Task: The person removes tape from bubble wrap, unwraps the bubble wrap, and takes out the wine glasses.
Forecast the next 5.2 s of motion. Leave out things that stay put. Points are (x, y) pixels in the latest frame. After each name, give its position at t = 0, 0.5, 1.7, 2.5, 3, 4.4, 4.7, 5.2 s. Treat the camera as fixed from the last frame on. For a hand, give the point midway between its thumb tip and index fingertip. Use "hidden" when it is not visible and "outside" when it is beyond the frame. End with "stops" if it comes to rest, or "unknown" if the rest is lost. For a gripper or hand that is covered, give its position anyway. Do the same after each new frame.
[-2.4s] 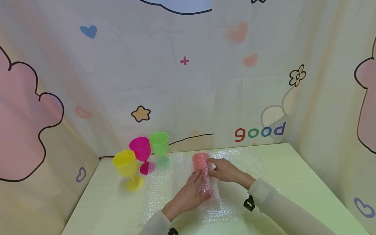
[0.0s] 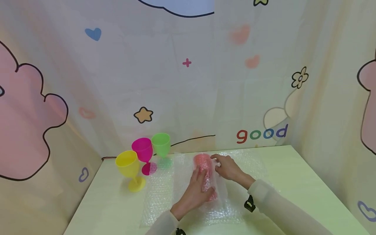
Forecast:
clear bubble wrap sheet: (201, 181) (205, 181) (207, 182) (209, 183) stops
left hand: (210, 173) (217, 172) (217, 174) (218, 174) (211, 174) (220, 177) (215, 176) (210, 174)
right hand: (213, 159) (218, 160) (221, 163) (221, 177) stops

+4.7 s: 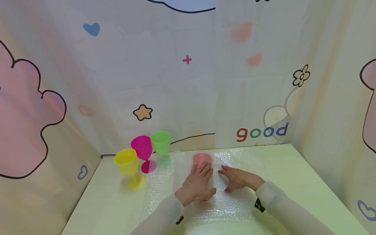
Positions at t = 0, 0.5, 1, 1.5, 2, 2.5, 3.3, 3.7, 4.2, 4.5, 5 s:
red plastic wine glass: (203, 174) (200, 174) (198, 174) (198, 174) (197, 175) (197, 175) (188, 175) (186, 176) (182, 176) (179, 177) (176, 178)
left hand: (215, 174) (210, 173) (205, 172) (208, 168) unknown

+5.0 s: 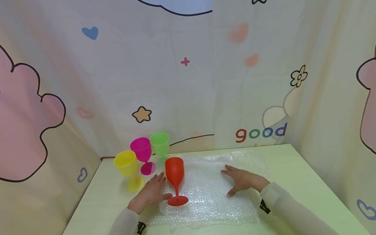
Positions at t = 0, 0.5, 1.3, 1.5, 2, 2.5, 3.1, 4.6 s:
red plastic wine glass: (176, 179) (177, 179) (179, 180) (180, 181) (180, 179) (168, 174) (136, 168) (131, 180)
yellow plastic wine glass: (129, 169) (129, 169) (129, 169) (129, 169) (129, 169) (129, 169) (129, 169) (124, 159)
left hand: (173, 181) (178, 183) (183, 191) (185, 194) (184, 194) (176, 188) (150, 183) (143, 184)

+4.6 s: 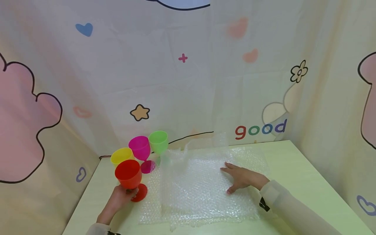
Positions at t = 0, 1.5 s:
left hand: (142, 183) (138, 190)

